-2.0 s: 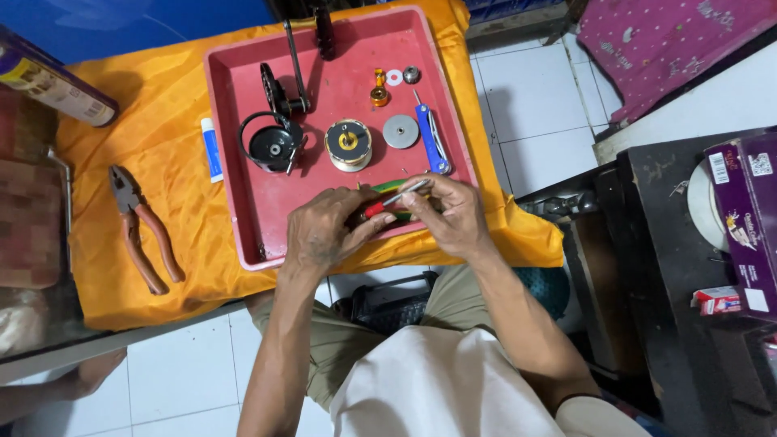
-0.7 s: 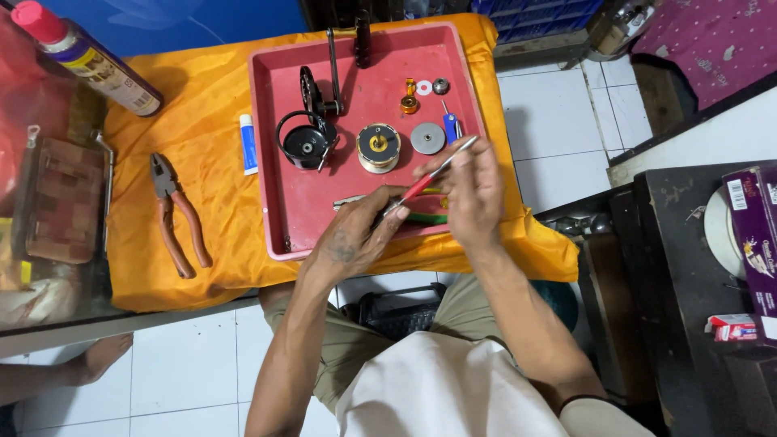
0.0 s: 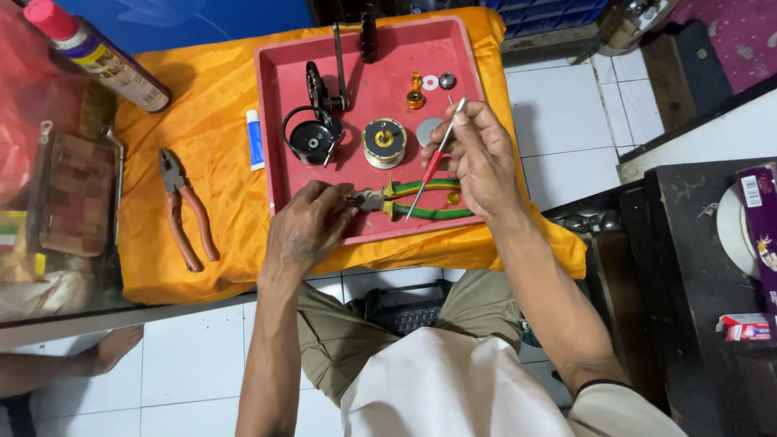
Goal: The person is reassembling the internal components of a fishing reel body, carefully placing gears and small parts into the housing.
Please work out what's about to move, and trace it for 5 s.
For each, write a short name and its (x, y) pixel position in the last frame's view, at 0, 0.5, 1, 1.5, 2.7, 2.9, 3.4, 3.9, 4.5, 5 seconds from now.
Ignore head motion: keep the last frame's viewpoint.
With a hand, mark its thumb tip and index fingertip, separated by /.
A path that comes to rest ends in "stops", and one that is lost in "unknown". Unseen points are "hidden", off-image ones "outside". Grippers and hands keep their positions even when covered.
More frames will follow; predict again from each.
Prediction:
double-ended screwdriver shaft with red collar: (435, 161) (424, 194) (396, 187) (393, 180) (399, 185) (400, 186) (413, 173) (410, 173) (405, 177) (401, 177)
translucent purple screwdriver handle: hidden hidden (359, 200) (375, 204) (379, 208) (380, 209) hidden hidden hidden hidden
left hand: (353, 210)/(351, 191) (346, 199)/(350, 183) (396, 196)/(366, 159) (414, 198)/(400, 193) (423, 223)/(398, 189) (415, 215)/(404, 185) (397, 190)/(408, 190) (394, 190)/(396, 196) (388, 196)/(389, 201) (381, 196)/(384, 201)
right hand: (459, 116)/(450, 113) (393, 152)/(386, 151) (372, 158)/(362, 155) (411, 107)/(397, 101) (379, 191)/(371, 185) (405, 142)/(394, 131) (447, 151)/(435, 142) (444, 155)/(431, 143) (444, 156)/(428, 151) (440, 166)/(433, 155)

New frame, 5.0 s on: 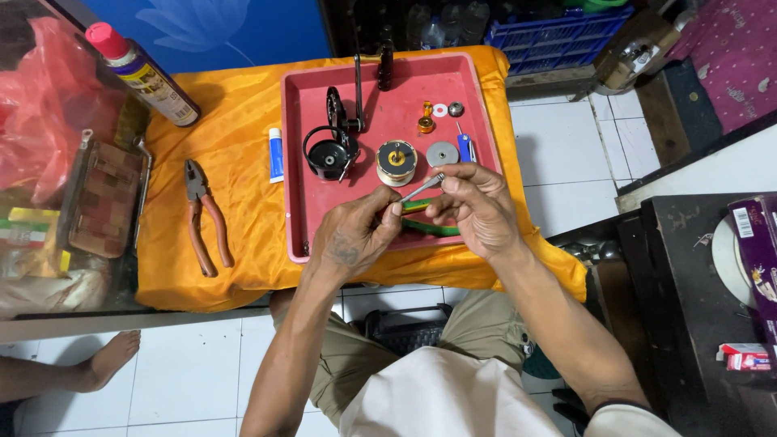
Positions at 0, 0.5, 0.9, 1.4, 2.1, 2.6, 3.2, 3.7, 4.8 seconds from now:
small metal reel part: (441, 177) (439, 183) (442, 193) (403, 208) (376, 212) (375, 213) (376, 204) (425, 191) (429, 191)
left hand: (395, 208)/(397, 214) (396, 213)/(398, 213) (402, 215)/(409, 221) (397, 214)/(395, 230) (378, 213)/(393, 233) (380, 216)/(385, 238) (382, 203)/(389, 230) (419, 194)/(403, 214) (419, 198)/(406, 220)
right hand: (448, 185)/(442, 175) (445, 184)/(435, 175) (446, 194)/(438, 183) (408, 213)/(406, 199) (385, 214)/(376, 207) (382, 218)/(379, 211) (384, 207)/(381, 201) (439, 188)/(420, 186) (436, 191)/(422, 187)

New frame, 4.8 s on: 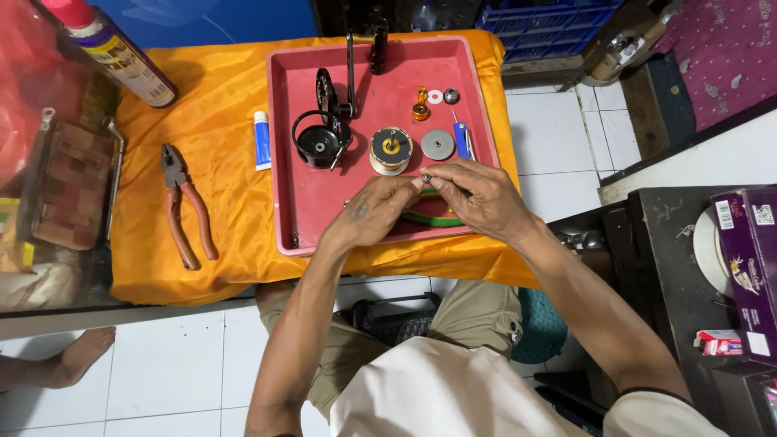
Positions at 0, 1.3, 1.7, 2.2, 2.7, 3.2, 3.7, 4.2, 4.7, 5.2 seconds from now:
left hand: (416, 186)/(401, 209) (413, 184)/(396, 213) (412, 184)/(392, 215) (413, 187)/(390, 217) (415, 194)/(389, 214) (416, 202)/(393, 216) (426, 211)/(399, 222) stops
right hand: (434, 179)/(419, 174) (425, 181)/(410, 174) (423, 183)/(408, 176) (423, 183)/(408, 180) (428, 187)/(409, 182) (435, 194)/(420, 189) (443, 204)/(453, 205) (444, 205)/(447, 200) (437, 204)/(442, 202) (436, 203)/(443, 207)

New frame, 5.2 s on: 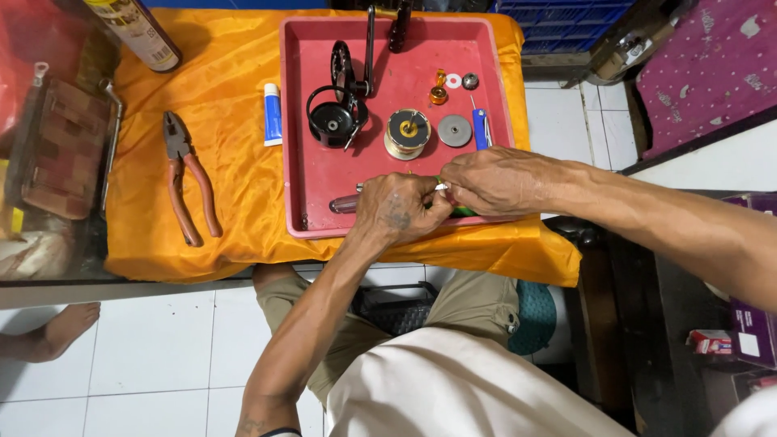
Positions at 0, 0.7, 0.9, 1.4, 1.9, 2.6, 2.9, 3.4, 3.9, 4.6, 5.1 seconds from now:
small metal reel part: hidden hidden hidden hidden hidden hidden (440, 184) (387, 149) (378, 145) (386, 156) (383, 152)
left hand: (442, 196)/(418, 207) (443, 196)/(419, 206) (442, 197)/(418, 206) (443, 198)/(418, 207) (440, 194)/(418, 207) (442, 197)/(418, 207) (441, 192)/(414, 202) (387, 165)/(378, 190) (382, 157)/(382, 187) (387, 168)/(385, 190) (381, 161)/(379, 193)
right hand: (454, 189)/(460, 193) (451, 187)/(465, 196) (453, 185)/(467, 193) (468, 180)/(465, 184) (453, 192)/(455, 193) (452, 186)/(469, 194) (449, 177)/(450, 194) (397, 157)/(363, 153) (380, 143)/(359, 146) (387, 152)/(363, 161) (386, 156)/(359, 140)

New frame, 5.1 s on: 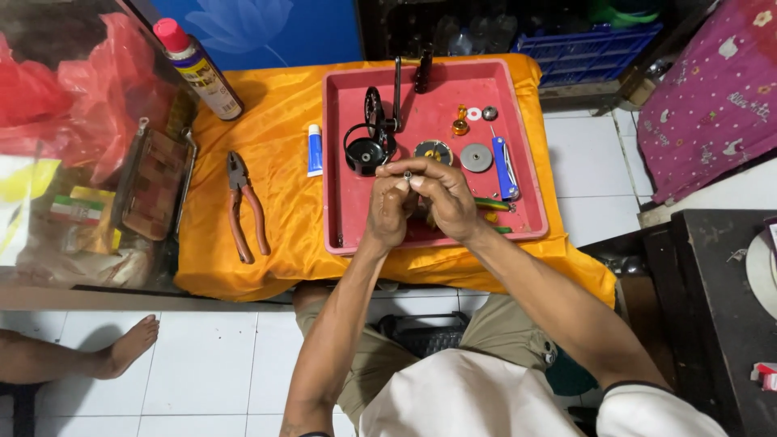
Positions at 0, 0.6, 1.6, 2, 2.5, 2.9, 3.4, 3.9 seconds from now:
small metal reel part: (408, 176) (407, 175) (408, 167) (411, 170) (415, 174) (427, 172) (440, 176) (445, 179)
left hand: (407, 185)/(407, 214) (404, 180)/(404, 207) (401, 172)/(415, 197) (404, 173)/(420, 199) (412, 177)/(429, 200) (424, 175)/(440, 187) (431, 182)/(446, 195) (439, 185)/(448, 203)
right hand: (410, 178)/(386, 166) (409, 187)/(405, 163) (414, 171)/(401, 158) (415, 176)/(409, 162) (418, 176)/(411, 164) (429, 177)/(423, 162) (445, 173)/(433, 164) (449, 177)/(442, 172)

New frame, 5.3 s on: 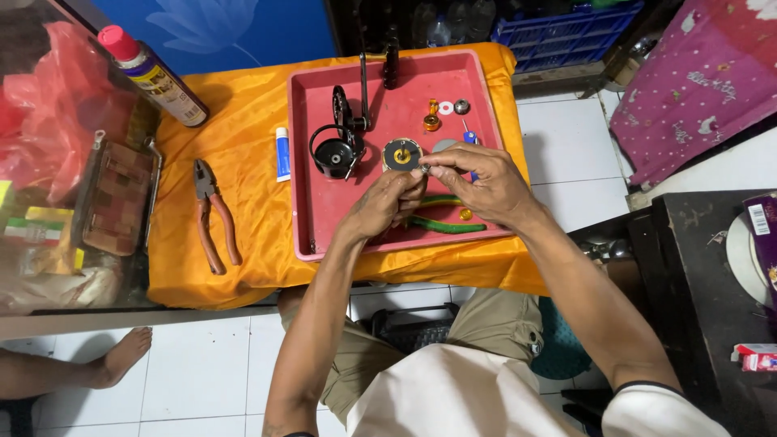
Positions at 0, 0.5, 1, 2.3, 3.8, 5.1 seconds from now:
translucent purple screwdriver handle: hidden hidden hidden (325, 238) (335, 234) (327, 221)
small metal reel part: (424, 169) (425, 169) (428, 174) (433, 201) hidden hidden
left hand: (422, 170)/(403, 198) (423, 177)/(413, 202) (429, 184)/(409, 210) (430, 206)/(412, 227) (430, 222)/(408, 234) (423, 220)/(406, 217)
right hand: (430, 167)/(418, 161) (428, 168)/(420, 163) (431, 169)/(424, 168) (449, 197)/(443, 193) (440, 216)/(441, 213) (437, 208)/(437, 213)

